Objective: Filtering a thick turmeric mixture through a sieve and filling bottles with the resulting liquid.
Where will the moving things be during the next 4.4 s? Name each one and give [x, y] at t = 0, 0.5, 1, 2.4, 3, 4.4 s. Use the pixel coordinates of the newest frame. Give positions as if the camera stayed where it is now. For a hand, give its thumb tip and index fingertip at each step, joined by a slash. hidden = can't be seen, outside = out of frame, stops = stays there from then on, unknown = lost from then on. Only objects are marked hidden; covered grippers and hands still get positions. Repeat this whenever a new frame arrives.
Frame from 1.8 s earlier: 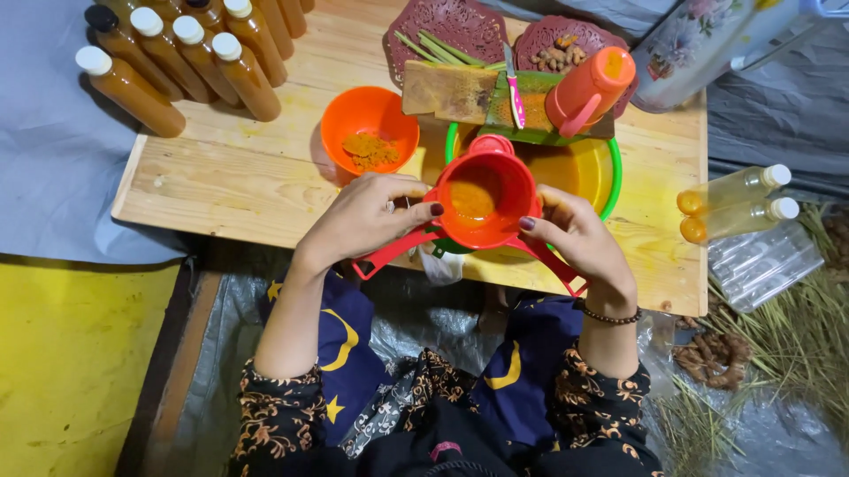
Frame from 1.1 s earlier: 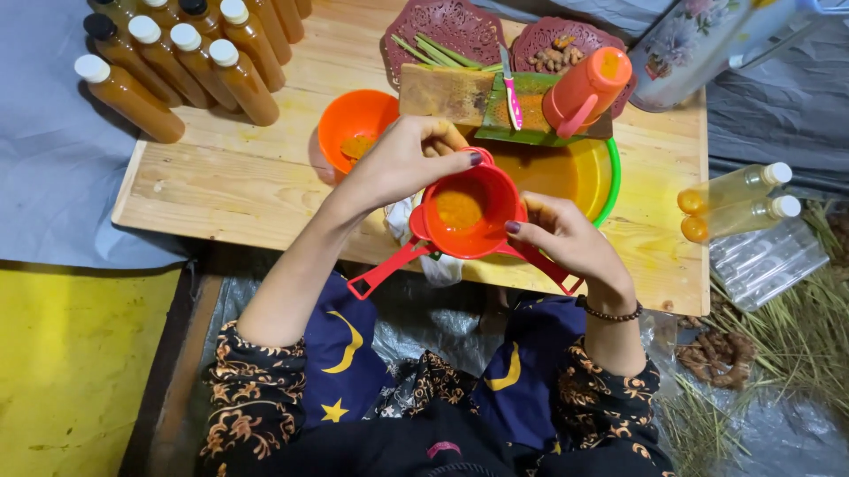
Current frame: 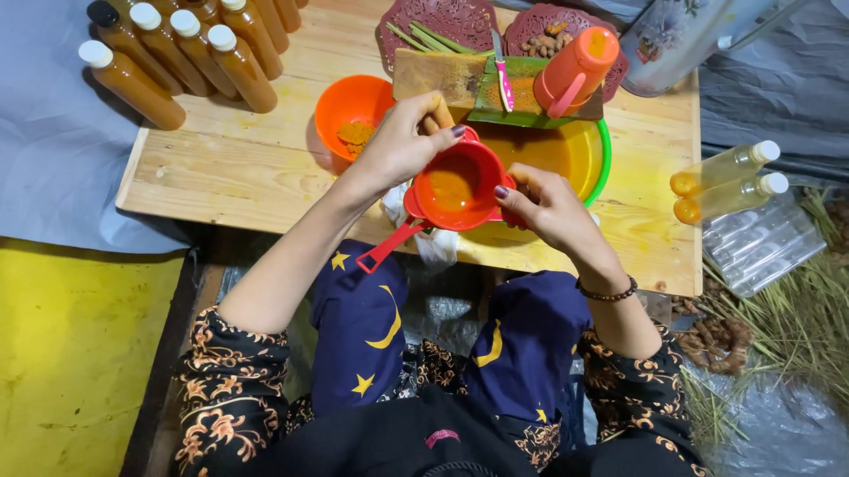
red plastic sieve with little residue: [459, 184] [464, 179] [469, 168] [472, 162] [462, 140] [552, 119]
red plastic sieve with turmeric pulp: [454, 192] [455, 186] [463, 178] [460, 171] [446, 151] [445, 184]
left hand: [458, 140]/[452, 137] [467, 136]/[457, 133] [474, 155]/[459, 155] [419, 138]/[407, 101] [400, 193]/[398, 217] [385, 233]/[388, 251]
right hand: [496, 194]/[503, 207] [490, 194]/[499, 204] [493, 189]/[502, 195] [509, 180]/[507, 187] [519, 196]/[537, 144] [592, 202]/[604, 170]

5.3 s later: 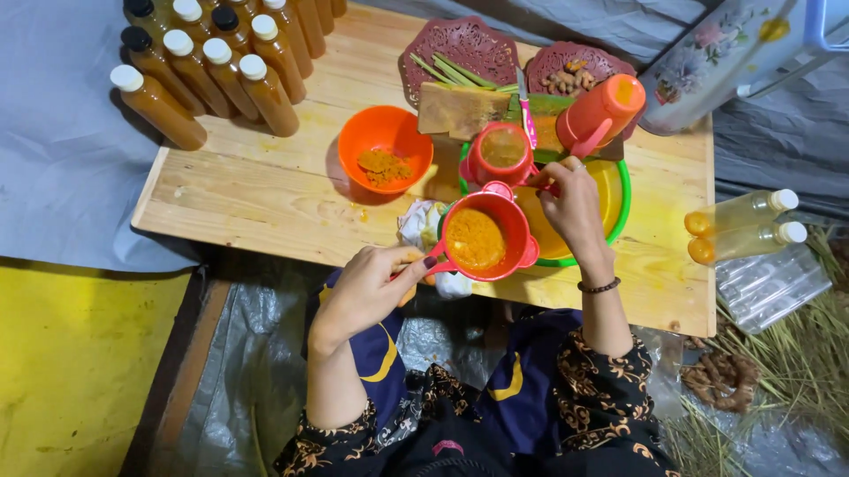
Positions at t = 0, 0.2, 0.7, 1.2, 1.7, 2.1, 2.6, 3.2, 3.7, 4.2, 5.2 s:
red plastic sieve with little residue: [501, 155] [500, 114] [485, 98] [484, 106] stops
small knife with pink and white handle: [525, 109] [525, 109] [525, 109] [524, 107] [546, 114] [624, 146] [566, 234] [557, 239] [554, 239] [557, 241] [543, 244]
right hand: [545, 194]/[532, 186] [530, 162]/[520, 149] [503, 151]/[500, 141] [529, 147]/[521, 137] [558, 133]/[555, 129] [674, 170]/[696, 146] [588, 238]/[589, 233] [581, 222]/[566, 224] [577, 228]/[564, 228] [577, 226]/[564, 229] [557, 239]/[546, 236]

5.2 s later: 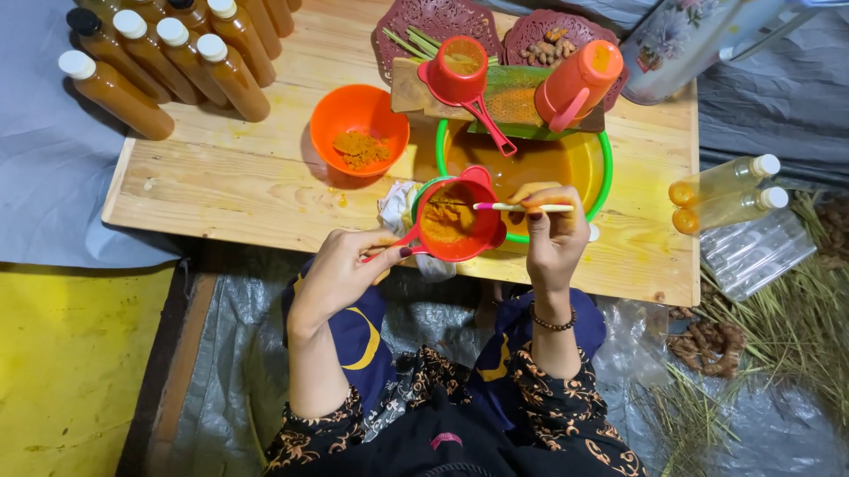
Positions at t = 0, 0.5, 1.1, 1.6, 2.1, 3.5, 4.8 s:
small knife with pink and white handle: [501, 207] [515, 216] [523, 207] [524, 212] [527, 218] [518, 209] [520, 213]
right hand: [534, 206]/[524, 205] [547, 229]/[541, 219] [562, 203]/[552, 204] [571, 198]/[559, 203] [563, 190]/[555, 201] stops

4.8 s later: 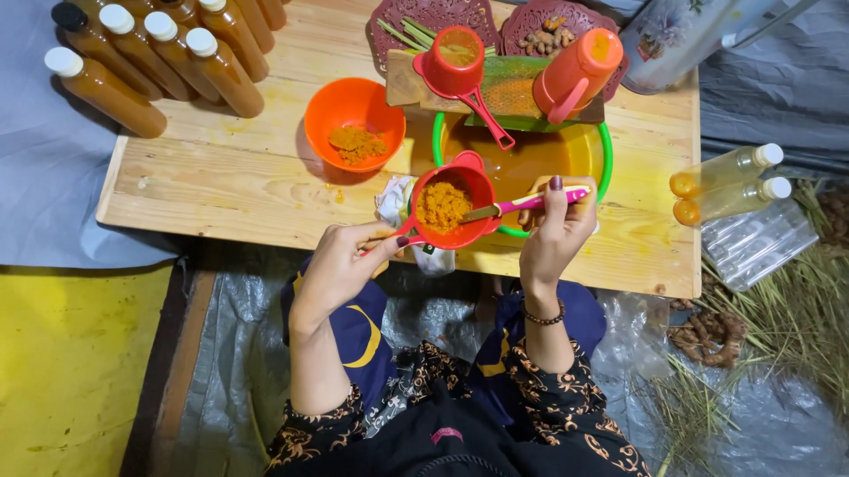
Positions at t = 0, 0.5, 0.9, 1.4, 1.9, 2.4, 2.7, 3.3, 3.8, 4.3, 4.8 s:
small knife with pink and white handle: [517, 205] [514, 220] [508, 197] [488, 207] [485, 198] [497, 209] [489, 218] [488, 201] [495, 222] [473, 218] [502, 205]
right hand: [564, 178]/[553, 191] [548, 226]/[544, 218] [539, 207]/[532, 198] [507, 225]/[501, 215] [501, 223]/[497, 213] [507, 210]/[504, 212] [498, 223]/[498, 225] [513, 212]/[503, 203] [517, 234]/[510, 224] [495, 226]/[488, 223] [517, 217]/[514, 210]

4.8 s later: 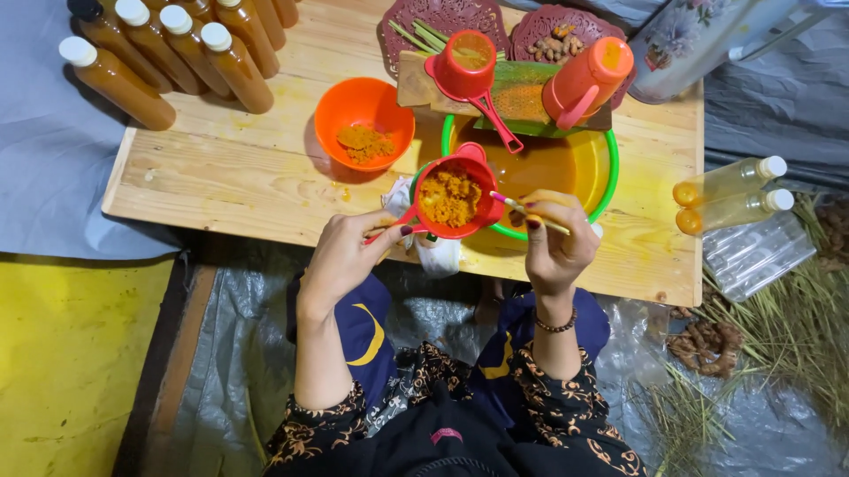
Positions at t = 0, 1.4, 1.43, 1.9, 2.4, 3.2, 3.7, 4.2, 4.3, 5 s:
small knife with pink and white handle: [512, 204] [500, 192] [499, 192] [502, 213] [516, 200] [510, 193] [517, 202] [520, 210] [522, 202] [534, 201]
right hand: [527, 216]/[524, 209] [536, 188]/[526, 188] [535, 189]/[524, 188] [528, 216]/[522, 213] [555, 177]/[554, 181] [545, 173]/[536, 177] [529, 219]/[535, 210] [534, 235]/[533, 224] [535, 224]/[532, 214] [567, 212]/[563, 207]

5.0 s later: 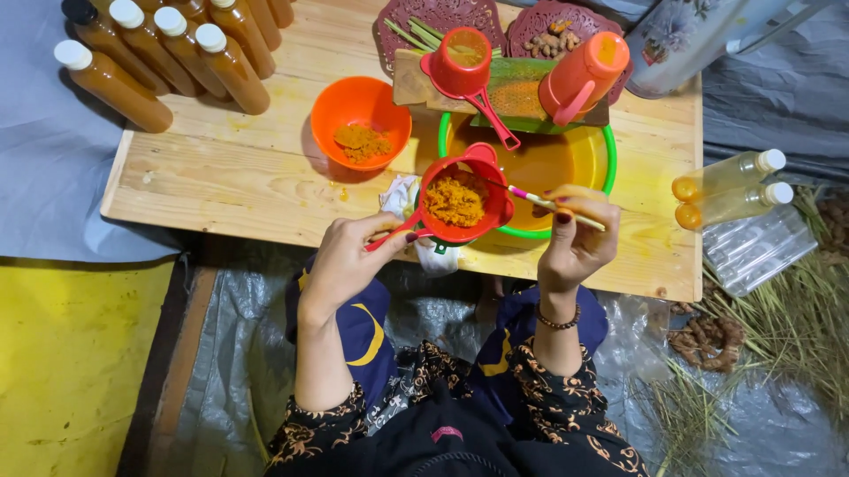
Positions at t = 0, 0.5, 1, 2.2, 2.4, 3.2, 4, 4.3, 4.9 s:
red plastic sieve with turmeric pulp: [464, 197] [462, 197] [464, 200] [469, 187] [462, 183] [459, 178] [456, 188] stops
small knife with pink and white handle: [531, 197] [530, 194] [508, 199] [529, 200] [515, 209] [526, 215] [525, 220] [516, 229] [529, 223]
left hand: [407, 238]/[409, 237] [403, 235]/[405, 237] [405, 234]/[408, 241] [413, 227]/[414, 174] [408, 222]/[415, 173] [408, 219]/[412, 175] [407, 226]/[414, 189] stops
right hand: [563, 209]/[560, 204] [566, 208]/[561, 200] [548, 199]/[538, 196] [557, 221]/[555, 208] [535, 230]/[532, 219] [555, 208]/[547, 213] [554, 209]/[547, 223] [536, 217]/[535, 231] [571, 198]/[555, 219]

